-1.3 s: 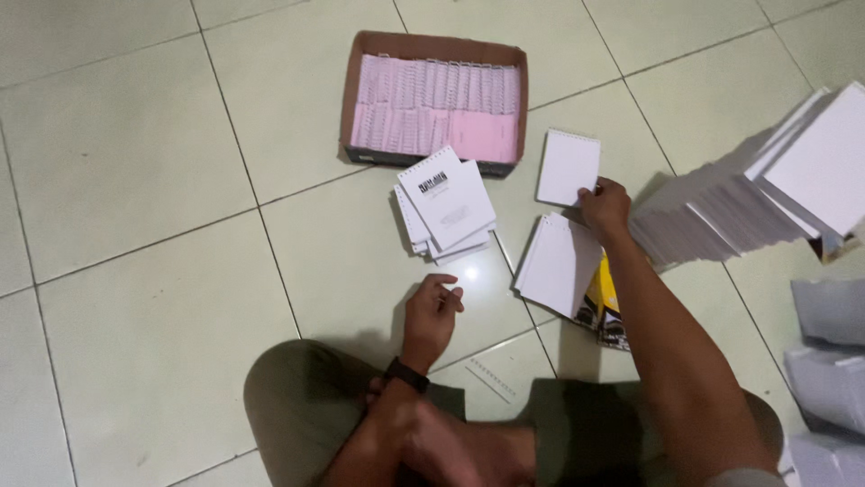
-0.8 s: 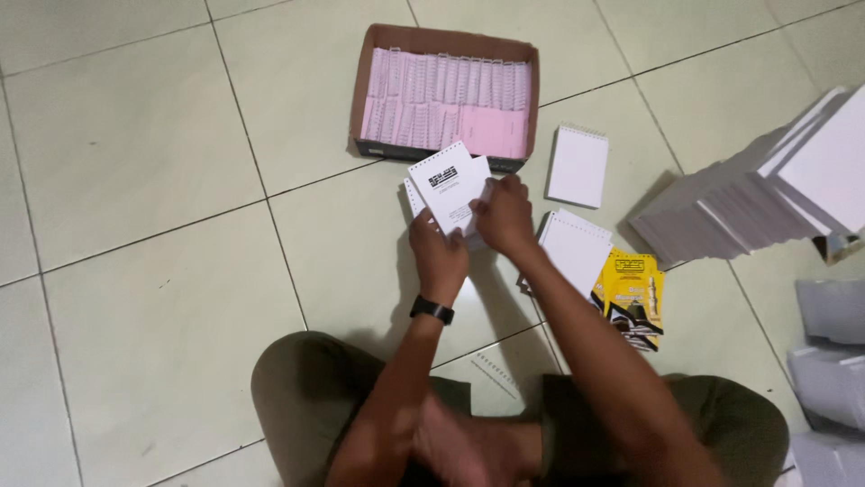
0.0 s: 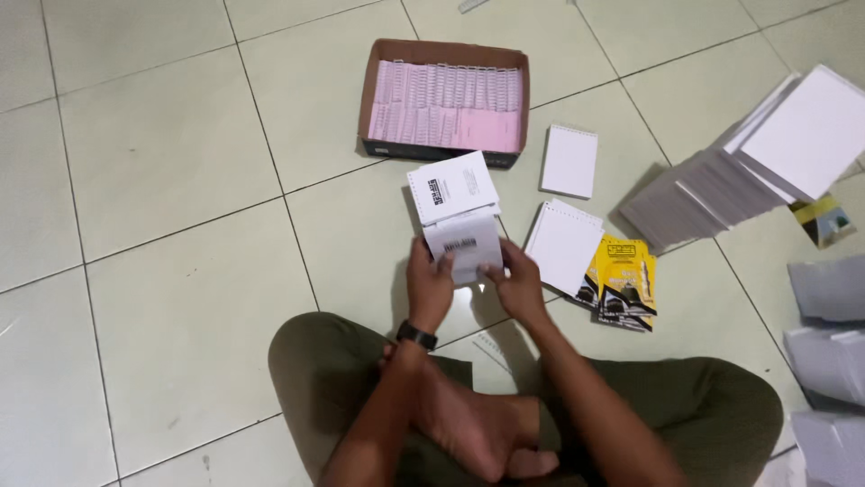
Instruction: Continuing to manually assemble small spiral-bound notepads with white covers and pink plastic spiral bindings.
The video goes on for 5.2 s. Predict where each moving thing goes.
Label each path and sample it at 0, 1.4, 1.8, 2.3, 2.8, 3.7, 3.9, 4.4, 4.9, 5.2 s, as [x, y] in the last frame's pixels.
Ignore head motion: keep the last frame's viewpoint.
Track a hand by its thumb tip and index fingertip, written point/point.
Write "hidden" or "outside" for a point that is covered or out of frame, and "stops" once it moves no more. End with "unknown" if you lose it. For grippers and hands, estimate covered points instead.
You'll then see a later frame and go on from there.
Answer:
white punched page stack with printed title: [464, 248] [497, 281] [485, 284] [495, 292] [461, 294] [463, 307] [478, 287] [481, 268] [480, 266] [475, 271]
yellow printed cover: [626, 281] [631, 279] [632, 293] [580, 262] [489, 279] [473, 313] [514, 270] hidden hidden hidden
blank white cover sheet: [564, 246] [564, 246] [564, 246] [564, 246] [560, 244] [492, 278] [480, 279] hidden hidden hidden
left hand: [451, 255]/[434, 233] [491, 276]/[477, 261] [478, 279]/[470, 267] [487, 283]/[481, 267] [473, 271]/[452, 260] [457, 256]/[458, 266] [470, 273]/[462, 261] [468, 275]/[460, 255] [460, 273]/[454, 255] [461, 269]/[448, 253]
right hand: [479, 267]/[487, 239] [607, 336]/[618, 277] [622, 317]/[618, 319] [589, 306]/[575, 277] [540, 290]/[554, 248] [516, 318]/[497, 299] [505, 304]/[534, 259] [493, 283]/[495, 270] [492, 281]/[506, 251] [489, 291]/[503, 260]

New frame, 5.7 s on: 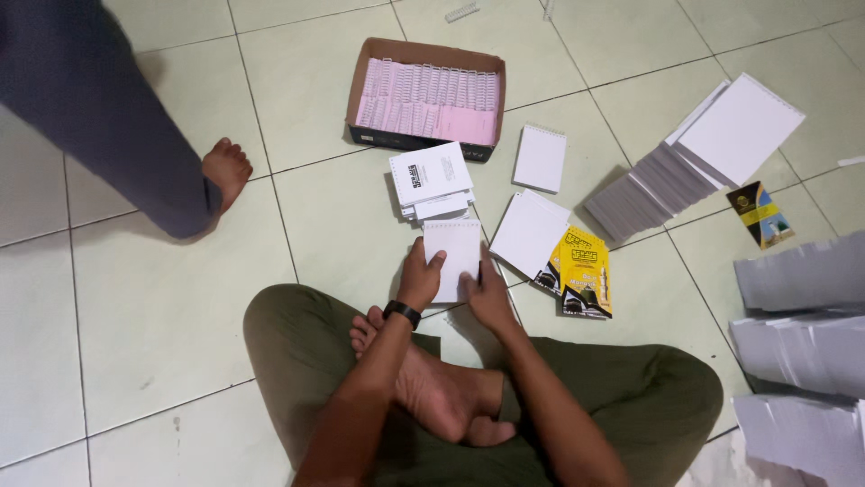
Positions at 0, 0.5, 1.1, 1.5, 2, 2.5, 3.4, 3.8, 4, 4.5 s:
white punched page stack with printed title: [453, 258] [443, 252] [472, 303] [469, 311] [472, 313] stops
spiral binding coil: hidden [457, 316] [490, 265] [491, 272] [500, 279] stops
left hand: [444, 249]/[425, 235] [436, 245]/[417, 233] [476, 289]/[472, 280] [483, 297]/[472, 273] [485, 299]/[475, 274] [492, 304]/[485, 277] [485, 302]/[483, 278] stops
right hand: [463, 274]/[483, 241] [469, 324]/[466, 312] [497, 271]/[501, 258] [491, 274]/[492, 262] [492, 280]/[497, 273] [491, 281]/[493, 278] [497, 278]/[503, 273] [495, 281]/[503, 281] stops

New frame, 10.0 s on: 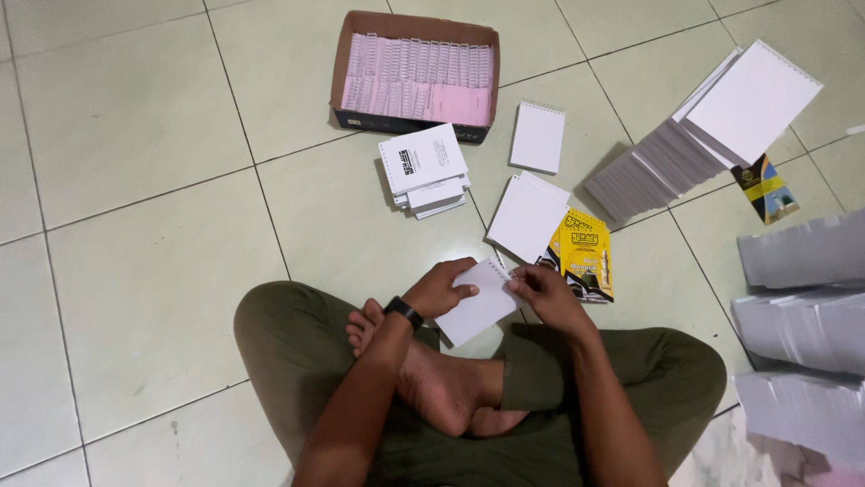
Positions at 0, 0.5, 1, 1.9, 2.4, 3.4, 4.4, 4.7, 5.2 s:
white punched page stack with printed title: [476, 303] [476, 306] [477, 305] [468, 268] [538, 178] [549, 124] stops
white punched page stack with printed title: [423, 158] [423, 158] [423, 158] [423, 158] [423, 158] [424, 154] [421, 238] [420, 238] [461, 245]
spiral binding coil: [501, 271] [508, 275] [510, 271] [474, 259] [549, 134] hidden hidden hidden hidden
left hand: [480, 289]/[479, 265] [481, 289]/[485, 268] [481, 291]/[481, 271] [458, 271]/[458, 252] [456, 247]/[451, 234] [405, 177]/[388, 167] [390, 247]/[384, 225] [389, 246]/[381, 226] [442, 236]/[432, 225]
right hand: [508, 281]/[508, 279] [495, 279]/[509, 274] [503, 275]/[510, 273] [480, 294]/[478, 288] [545, 202]/[552, 195] [442, 158]/[458, 145] [450, 252]/[462, 228] [450, 250]/[455, 234] [478, 271]/[485, 257]

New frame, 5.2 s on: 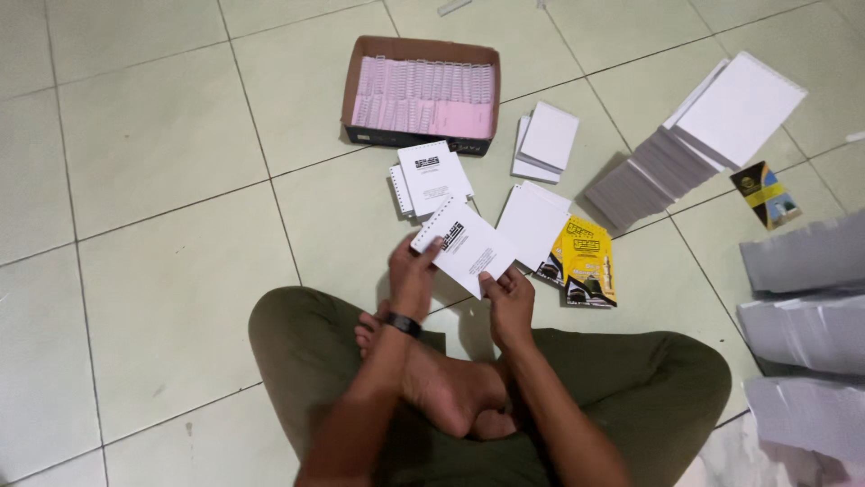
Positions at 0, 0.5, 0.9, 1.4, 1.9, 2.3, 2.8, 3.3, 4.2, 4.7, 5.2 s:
white punched page stack with printed title: [465, 246] [470, 232] [478, 244] [463, 270] [459, 275] [459, 263] [459, 247] [459, 231] [435, 234] [437, 237] [419, 231]
yellow printed cover: [588, 262] [590, 249] [592, 264] [497, 247] [464, 250] [466, 256] [460, 271] hidden hidden hidden hidden
blank white cover sheet: [534, 225] [534, 225] [534, 225] [534, 225] [529, 217] [538, 220] [485, 250] hidden hidden hidden hidden
left hand: [446, 237]/[437, 228] [462, 235]/[452, 219] [471, 246]/[467, 230] [462, 226]/[457, 235] [454, 245]/[447, 239] [454, 249]/[448, 242] [448, 236]/[455, 243] [447, 234]/[431, 211] [423, 242]/[411, 217] [421, 239]/[414, 219] [414, 236]/[408, 225]
right hand: [482, 272]/[489, 259] [553, 296]/[570, 248] [588, 292]/[576, 273] [497, 294]/[478, 268] [525, 261]/[524, 228] [542, 259]/[535, 244] [515, 278]/[491, 262] [475, 245]/[482, 224] [450, 245]/[451, 236] [455, 247]/[455, 241] [436, 248]/[441, 233]

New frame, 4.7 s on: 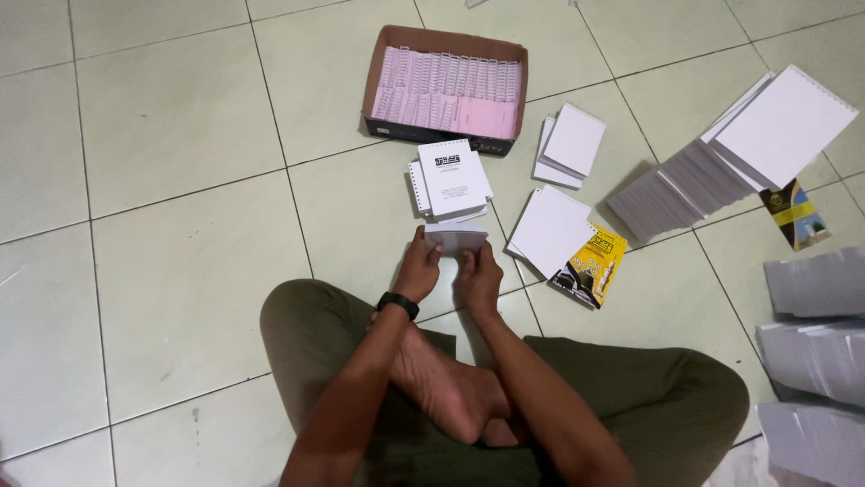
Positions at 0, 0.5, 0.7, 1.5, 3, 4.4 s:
white punched page stack with printed title: [456, 241] [439, 235] [438, 228] [396, 197] [368, 204] [386, 211]
bunch of spiral binding coils: hidden hidden hidden [428, 115] [461, 265] [447, 291]
left hand: [439, 242]/[432, 220] [432, 239]/[426, 227] [430, 232]/[424, 218] [390, 202]/[372, 190] [367, 199]/[340, 203] [381, 213]/[361, 208]
right hand: [473, 252]/[472, 245] [454, 252]/[460, 237] [450, 246]/[458, 231] [421, 117]/[452, 103] [460, 264]/[476, 256] [536, 288]/[536, 276]

